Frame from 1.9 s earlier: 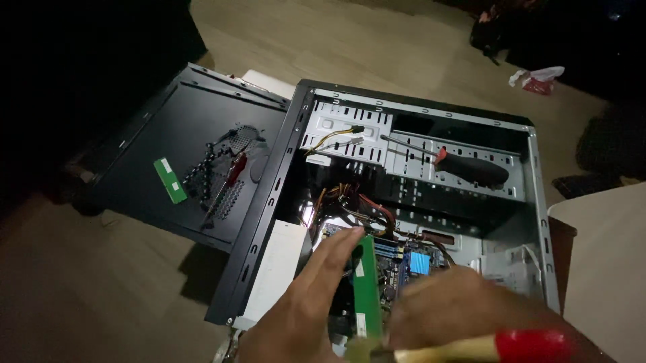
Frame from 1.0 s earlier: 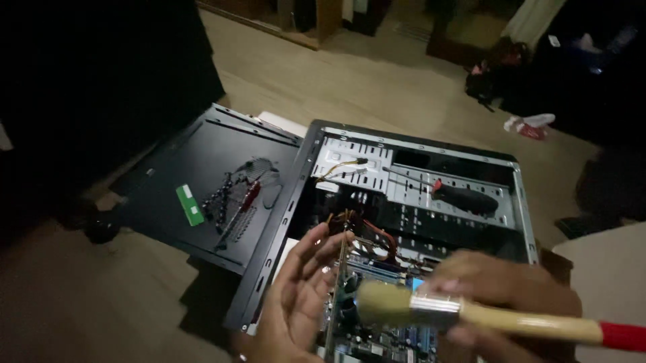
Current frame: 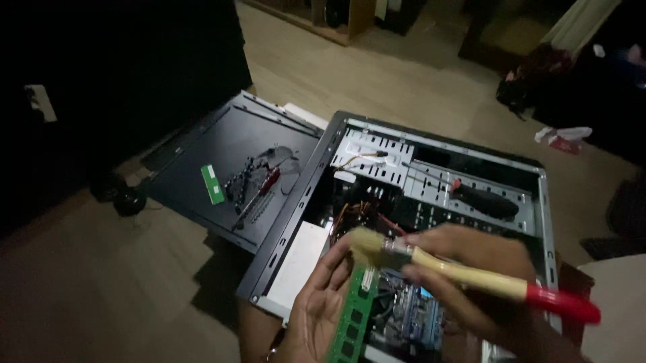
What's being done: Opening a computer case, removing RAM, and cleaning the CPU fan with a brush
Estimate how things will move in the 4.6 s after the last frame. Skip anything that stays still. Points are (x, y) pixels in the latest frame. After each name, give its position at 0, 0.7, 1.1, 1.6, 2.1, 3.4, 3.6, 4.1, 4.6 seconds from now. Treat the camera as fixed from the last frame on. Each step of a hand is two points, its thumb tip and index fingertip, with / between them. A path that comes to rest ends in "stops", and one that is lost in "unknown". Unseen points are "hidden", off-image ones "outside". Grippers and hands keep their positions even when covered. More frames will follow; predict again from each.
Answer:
paintbrush with red-tipped wooden handle: (464, 276) (480, 285) (442, 300) (440, 304) (431, 298) (510, 277) (441, 306) (453, 271) (484, 295)
green RAM stick: (355, 313) (351, 305) (359, 297) (370, 295) (372, 294) (361, 295) (354, 305) (357, 302) (318, 293)
left hand: (336, 310)/(351, 242) (335, 283)/(353, 245) (347, 308)/(343, 238) (355, 305)/(352, 240) (356, 309)/(355, 240) (337, 294)/(353, 242) (342, 282)/(346, 235) (335, 282)/(346, 237) (316, 346)/(311, 227)
right hand: (408, 340)/(391, 317) (425, 296)/(416, 280) (391, 297)/(387, 285) (380, 300)/(378, 290) (382, 292)/(385, 287) (496, 263)/(464, 256) (407, 310)/(401, 284) (414, 288)/(406, 272) (456, 303)/(428, 284)

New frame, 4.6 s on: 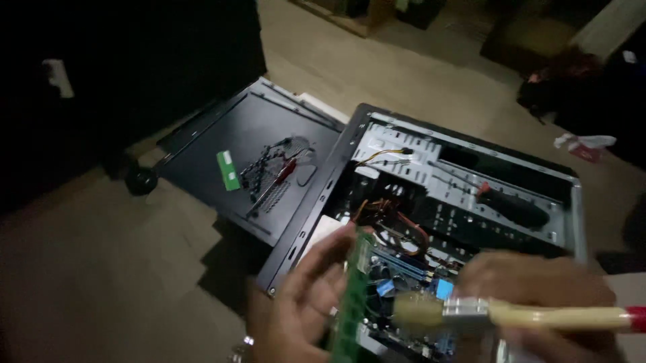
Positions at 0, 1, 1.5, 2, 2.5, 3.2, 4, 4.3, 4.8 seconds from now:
paintbrush with red-tipped wooden handle: (525, 317) (519, 238) (514, 236) (417, 289) (411, 277) (415, 272) (403, 334) (402, 349) (401, 347)
green RAM stick: (352, 297) (232, 170) (246, 167) stops
left hand: (347, 352)/(343, 226) (249, 184)/(222, 166) (380, 309)/(422, 284) (376, 298)/(381, 276) (383, 294)/(377, 277) (370, 258)/(369, 261) (387, 259)/(376, 260) stops
right hand: (493, 322)/(461, 298) (480, 212)/(489, 207) (493, 214)/(486, 209) (427, 292)/(423, 292) (418, 291)/(421, 290) (415, 285)/(408, 278) (418, 336)/(423, 337) (384, 346)/(394, 348) (390, 355)/(399, 352)

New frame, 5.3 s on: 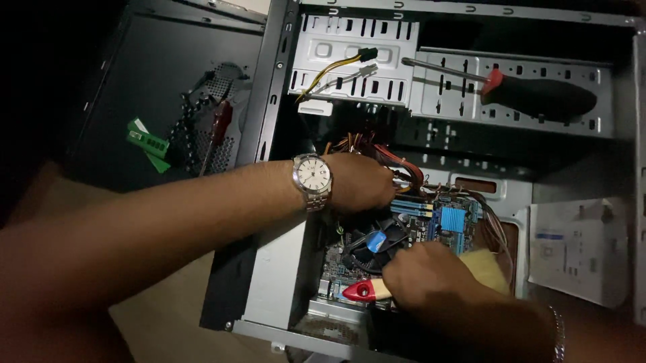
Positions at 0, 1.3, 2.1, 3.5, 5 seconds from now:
paintbrush with red-tipped wooden handle: (414, 283) (468, 231) (475, 210) (386, 265) (395, 274)
left hand: (375, 199)/(369, 197) (338, 237)/(335, 258) (388, 232)/(384, 226) (318, 286)/(345, 254) (337, 265)/(328, 203)
right hand: (396, 287)/(409, 289) (450, 227)/(453, 225) (460, 207)/(464, 217) (368, 274)/(371, 266) (381, 273)/(372, 261)

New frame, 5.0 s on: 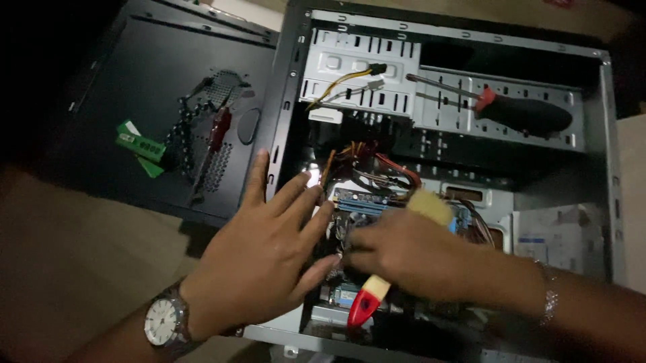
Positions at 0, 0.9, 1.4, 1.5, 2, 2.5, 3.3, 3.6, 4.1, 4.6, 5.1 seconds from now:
paintbrush with red-tipped wooden handle: (389, 270) (410, 264) outside outside (393, 228) (375, 215) (375, 203) (435, 275) outside outside (594, 309)
black CPU fan with heatsink: (355, 247) (376, 250) (394, 169) (390, 165) (384, 151) (383, 148) (390, 134) (407, 126) (357, 210) (384, 201) (394, 181)
left hand: (338, 260)/(328, 201) (375, 238)/(387, 215) (404, 223)/(430, 117) (402, 221)/(418, 123) (403, 199)/(384, 102) (394, 195)/(381, 96) (395, 185)/(387, 87) (428, 207)/(430, 61) (367, 303)/(412, 188) (389, 258)/(446, 170) (378, 226)/(457, 153)
right hand: (375, 270)/(366, 258) (410, 278)/(406, 271) (632, 173)/(580, 170) outside/(611, 158) (371, 238)/(376, 237) (361, 228)/(354, 224) (365, 223)/(364, 219) (415, 297)/(388, 275) outside/(535, 316) (529, 326)/(534, 294) (499, 279)/(511, 251)

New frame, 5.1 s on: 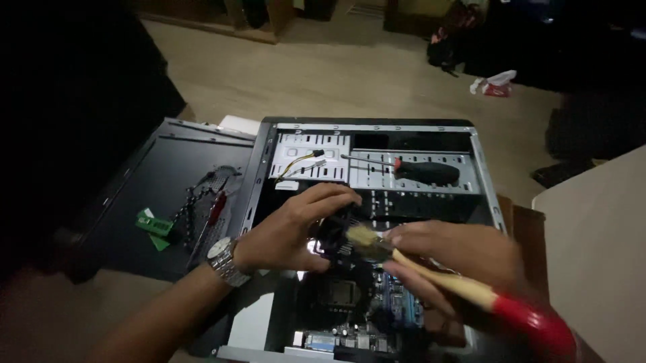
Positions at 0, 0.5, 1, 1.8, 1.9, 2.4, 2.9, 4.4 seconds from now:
paintbrush with red-tipped wooden handle: (444, 281) (445, 273) (423, 295) (418, 313) (428, 306) (428, 300) (432, 289) (447, 291)
black CPU fan with heatsink: (341, 232) (337, 230) (335, 228) (336, 219) (332, 223) (331, 222) (334, 226) (342, 235)
left hand: (328, 262)/(362, 202) (337, 262)/(352, 195) (343, 249)/(343, 211) (344, 225)/(358, 200) (340, 219)/(351, 196) (339, 224)/(356, 193) (341, 261)/(358, 199) (332, 269)/(360, 203)
right hand: (390, 273)/(392, 252) (391, 263)/(391, 248) (384, 281)/(382, 261) (381, 296)/(376, 273) (387, 285)/(383, 265) (389, 281)/(384, 258) (393, 292)/(387, 260) (403, 273)/(402, 259)

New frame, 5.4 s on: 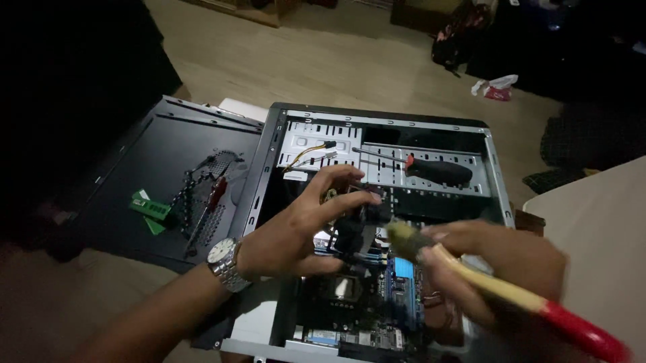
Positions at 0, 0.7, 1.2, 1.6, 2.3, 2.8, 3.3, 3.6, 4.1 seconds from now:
paintbrush with red-tipped wooden handle: (485, 282) (486, 295) (493, 308) (477, 244) (471, 231) (455, 239) (512, 321) (449, 344) (434, 341)
black CPU fan with heatsink: (357, 230) (356, 241) (355, 253) (363, 248) (374, 230) (374, 231) (369, 249) (364, 255) (369, 256)
left hand: (337, 257)/(376, 199) (352, 243)/(363, 231) (359, 251)/(364, 245) (369, 260)/(376, 269) (338, 237)/(369, 199) (375, 271)/(372, 209) (359, 288)/(358, 239) (342, 294)/(353, 252) (341, 299)/(381, 237)
right hand: (432, 262)/(442, 249) (425, 280)/(432, 269) (440, 279)/(457, 263) (433, 233)/(413, 218) (415, 238)/(415, 205) (402, 245)/(401, 221) (436, 317)/(444, 272) (421, 342)/(422, 315) (431, 347)/(417, 330)

